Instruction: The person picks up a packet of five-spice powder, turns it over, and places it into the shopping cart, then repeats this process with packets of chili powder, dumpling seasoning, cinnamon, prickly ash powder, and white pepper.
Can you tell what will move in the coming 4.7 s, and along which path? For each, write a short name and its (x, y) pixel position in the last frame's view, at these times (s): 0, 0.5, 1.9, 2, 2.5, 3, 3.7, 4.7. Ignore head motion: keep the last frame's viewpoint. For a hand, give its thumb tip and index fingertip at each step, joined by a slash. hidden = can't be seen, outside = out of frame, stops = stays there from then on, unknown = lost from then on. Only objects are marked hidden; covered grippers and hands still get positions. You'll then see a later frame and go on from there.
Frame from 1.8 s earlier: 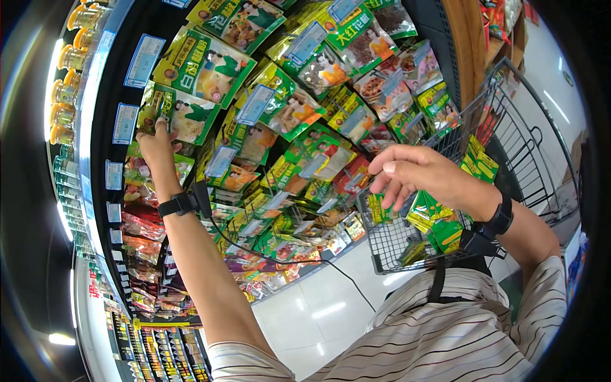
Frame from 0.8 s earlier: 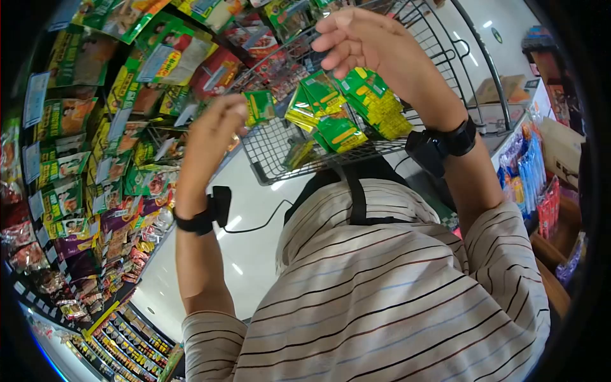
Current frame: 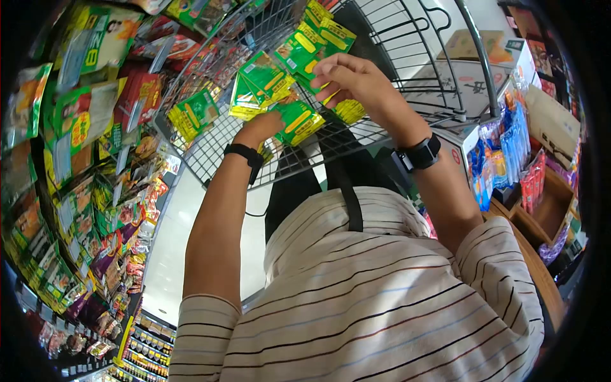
green and yellow chili powder packet: (299, 121) (300, 122) (282, 108) (281, 108) (282, 108) (283, 106) (311, 112) (285, 130)
left hand: (285, 126)/(279, 124) (288, 116)/(282, 114) (312, 81)/(312, 85) (312, 80)/(312, 84) (314, 78)/(314, 84) (316, 74)/(316, 82) (317, 85)/(318, 88) (227, 153)/(225, 132)
right hand: (327, 67)/(316, 73) (339, 55)/(331, 65) (369, 52)/(362, 58) (368, 52)/(361, 58) (364, 56)/(358, 62) (363, 58)/(357, 65) (376, 52)/(369, 56) (313, 134)/(308, 126)

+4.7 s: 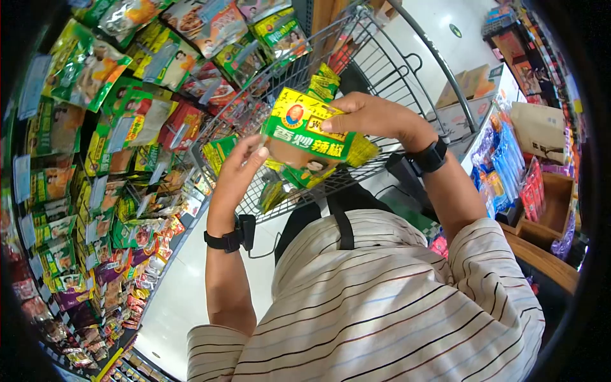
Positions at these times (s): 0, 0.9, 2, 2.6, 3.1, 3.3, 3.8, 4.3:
green and yellow chili powder packet: (305, 138) (203, 160) (201, 187) (177, 211) (172, 227) (167, 229) (162, 225) (167, 219)
left hand: (264, 150)/(262, 141) (181, 195)/(192, 195) (197, 213)/(199, 203) (180, 238)/(183, 230) (175, 249)/(177, 239) (171, 249)/(175, 242) (168, 244)/(172, 241) (172, 237)/(177, 235)
right hand: (323, 127)/(321, 130) (243, 128)/(232, 132) (219, 177)/(216, 174) (180, 191)/(184, 187) (162, 205)/(168, 199) (158, 206)/(164, 201) (153, 197)/(160, 196) (159, 192)/(166, 195)

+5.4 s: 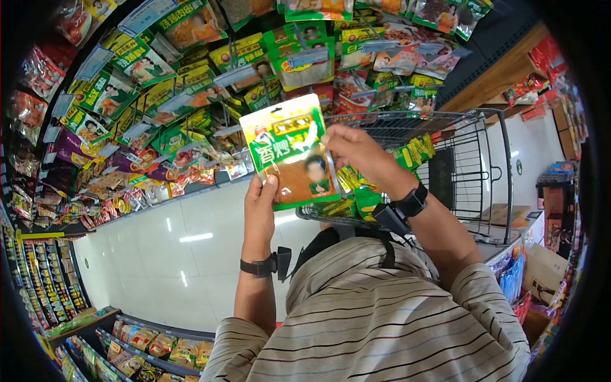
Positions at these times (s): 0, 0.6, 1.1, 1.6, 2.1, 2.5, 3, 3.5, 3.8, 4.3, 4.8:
green and yellow chili powder packet: (290, 153) (286, 132) (291, 142) (288, 146) (286, 145) (282, 146) (279, 146) (277, 141) (271, 150) (243, 148) (235, 129)
left hand: (274, 178)/(276, 168) (271, 172)/(287, 149) (268, 168)/(279, 156) (265, 167)/(277, 153) (264, 167)/(276, 155) (263, 166)/(275, 154) (258, 171)/(279, 155) (255, 163)/(251, 153) (242, 158)/(247, 149) (227, 153)/(230, 145) (220, 134)/(223, 126)
right hand: (326, 137)/(320, 143) (299, 183)/(294, 171) (305, 208)/(297, 199) (308, 207)/(300, 200) (308, 198)/(304, 192) (311, 184)/(304, 174) (288, 185)/(290, 154) (301, 148)/(298, 150) (294, 151)/(288, 150) (287, 137)/(283, 124) (250, 88)/(260, 64)

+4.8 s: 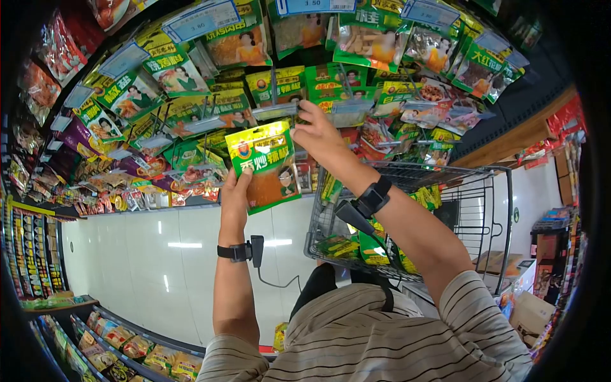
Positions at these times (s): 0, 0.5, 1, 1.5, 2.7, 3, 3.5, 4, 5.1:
green and yellow chili powder packet: (264, 166) (272, 158) (277, 137) (278, 137) hidden hidden hidden hidden hidden
green and yellow five-spice powder packet: hidden hidden hidden hidden hidden (416, 229) (416, 229) (419, 222) (437, 226)
left hand: (248, 169)/(251, 160) (255, 157)/(257, 148) (261, 139)/(264, 130) (263, 135)/(266, 126) (287, 161)/(287, 162) (371, 217)/(370, 220) (428, 220)/(425, 214) (428, 217)/(429, 212) (440, 203)/(440, 200)
right hand: (292, 130)/(303, 104) (287, 127)/(284, 122) (288, 130)/(281, 123) (290, 131)/(284, 125) (440, 213)/(435, 210) (431, 240)/(426, 241) (438, 254)/(433, 256) (451, 254)/(447, 255) (456, 218)/(447, 212)

